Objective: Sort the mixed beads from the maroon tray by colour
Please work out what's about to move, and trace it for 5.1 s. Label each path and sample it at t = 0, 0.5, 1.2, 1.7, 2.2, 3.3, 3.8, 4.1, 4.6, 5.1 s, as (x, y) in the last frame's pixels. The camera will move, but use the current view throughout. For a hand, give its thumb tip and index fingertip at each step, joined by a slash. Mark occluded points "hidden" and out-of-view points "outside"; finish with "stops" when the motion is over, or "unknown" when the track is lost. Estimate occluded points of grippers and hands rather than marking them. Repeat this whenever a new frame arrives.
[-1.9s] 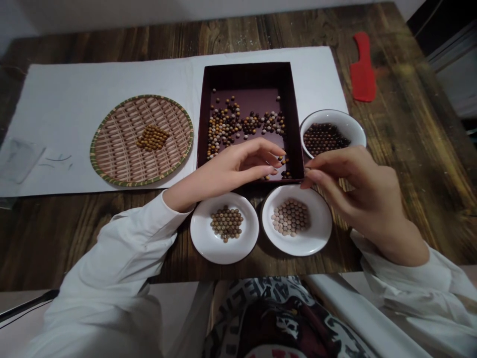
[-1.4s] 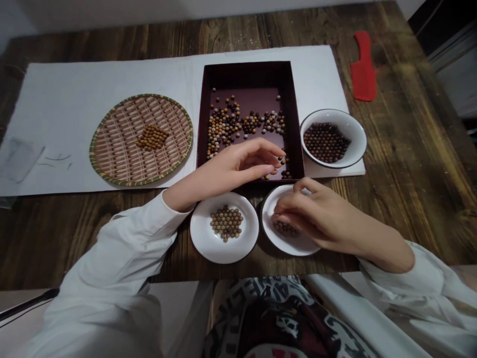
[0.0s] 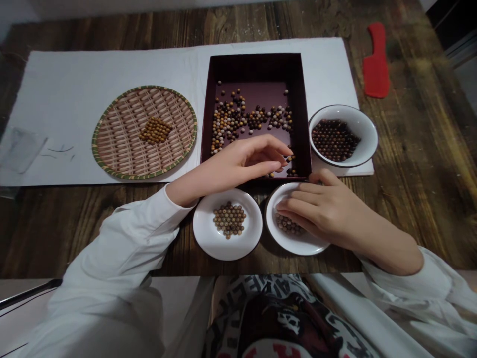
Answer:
right hand: (285, 206)/(291, 213) (289, 213)/(283, 211) (291, 217)/(285, 217) (289, 230)/(283, 237) (293, 226)/(299, 236) (292, 226)/(286, 230) (292, 226)/(289, 232) (294, 228)/(291, 238) stops

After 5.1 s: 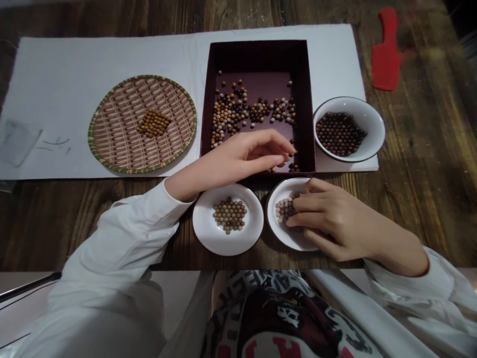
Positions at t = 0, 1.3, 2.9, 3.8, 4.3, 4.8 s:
left hand: (292, 162)/(297, 159) (290, 162)/(296, 160) (271, 146)/(279, 141) (263, 162)/(261, 162) (255, 168)/(259, 167) (258, 168)/(258, 171)

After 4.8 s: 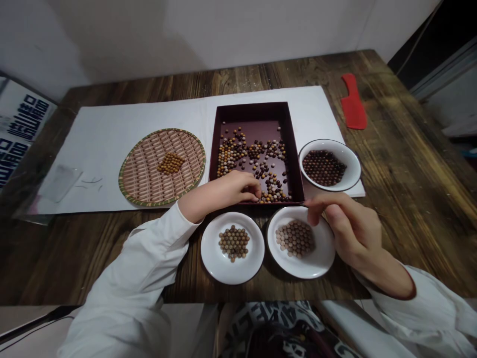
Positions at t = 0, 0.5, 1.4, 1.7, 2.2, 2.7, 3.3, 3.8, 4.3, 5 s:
pale pinkish bead: hidden hidden (284, 210) (286, 210) (295, 258) hidden hidden hidden hidden hidden
left hand: (257, 198)/(258, 200) (261, 193)/(262, 195) (285, 208)/(289, 213) (283, 210)/(293, 214) (284, 209)/(291, 203) (283, 209)/(288, 207) (284, 208)/(288, 206) stops
right hand: (325, 207)/(308, 210) (309, 211)/(301, 211) (287, 212)/(285, 212) (289, 214)/(288, 212) (295, 255)/(298, 250) (290, 258)/(296, 254) (323, 226)/(304, 232) (323, 219)/(311, 226) (306, 242)/(302, 253) (297, 250)/(295, 256)

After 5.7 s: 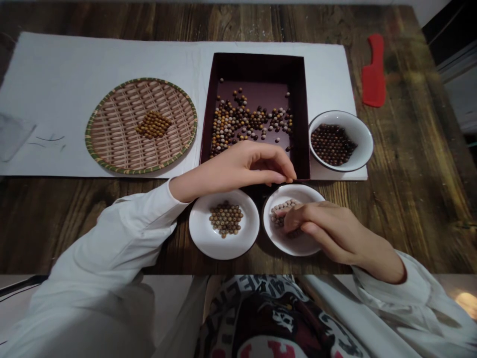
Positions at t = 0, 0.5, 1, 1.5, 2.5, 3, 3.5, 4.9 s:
left hand: (286, 180)/(293, 181) (287, 182)/(293, 182) (290, 188)/(296, 180) (290, 191)/(301, 177) (226, 211)/(234, 209) (228, 212)/(242, 201) (225, 207)/(240, 196) (224, 228)/(229, 225)
right hand: (304, 227)/(291, 232) (325, 210)/(314, 213) (290, 191)/(288, 182) (292, 191)/(289, 187) (303, 198)/(297, 195) (307, 200)/(301, 196) (306, 202)/(298, 195) (307, 201)/(303, 197)

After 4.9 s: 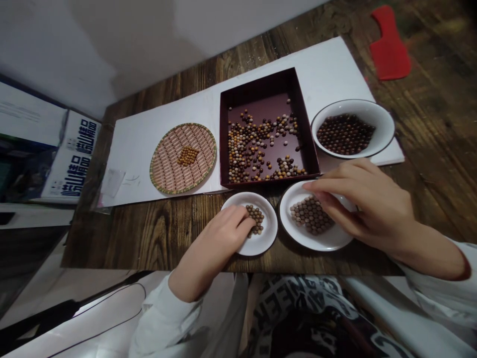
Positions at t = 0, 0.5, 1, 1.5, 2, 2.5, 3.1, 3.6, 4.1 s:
golden-brown bead: hidden hidden hidden (247, 205) (235, 198) (179, 158) (180, 162) hidden hidden
left hand: (247, 228)/(252, 225) (240, 210)/(243, 207) (239, 210)/(245, 206) (246, 208)/(245, 177) (233, 199)/(236, 187) (178, 157)/(177, 155) (180, 163)/(181, 159) (190, 164)/(192, 160) (190, 164)/(191, 157)
right hand: (314, 193)/(305, 190) (313, 195)/(303, 192) (311, 197)/(302, 196) (311, 198)/(302, 196) (307, 209)/(293, 206) (306, 215)/(289, 213) (308, 210)/(288, 212) (307, 212)/(287, 212) (311, 216)/(289, 213)

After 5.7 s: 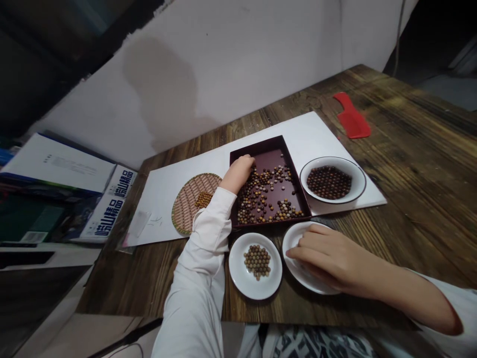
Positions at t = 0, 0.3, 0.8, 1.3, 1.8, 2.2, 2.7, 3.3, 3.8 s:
golden-brown bead: hidden hidden hidden hidden (238, 180) (188, 197) (202, 205) (202, 206) hidden
left hand: (250, 166)/(257, 168) (252, 165)/(257, 168) (253, 171)/(257, 173) (252, 174)/(259, 174) (237, 182)/(239, 180) (190, 197)/(188, 194) (200, 206)/(201, 203) stops

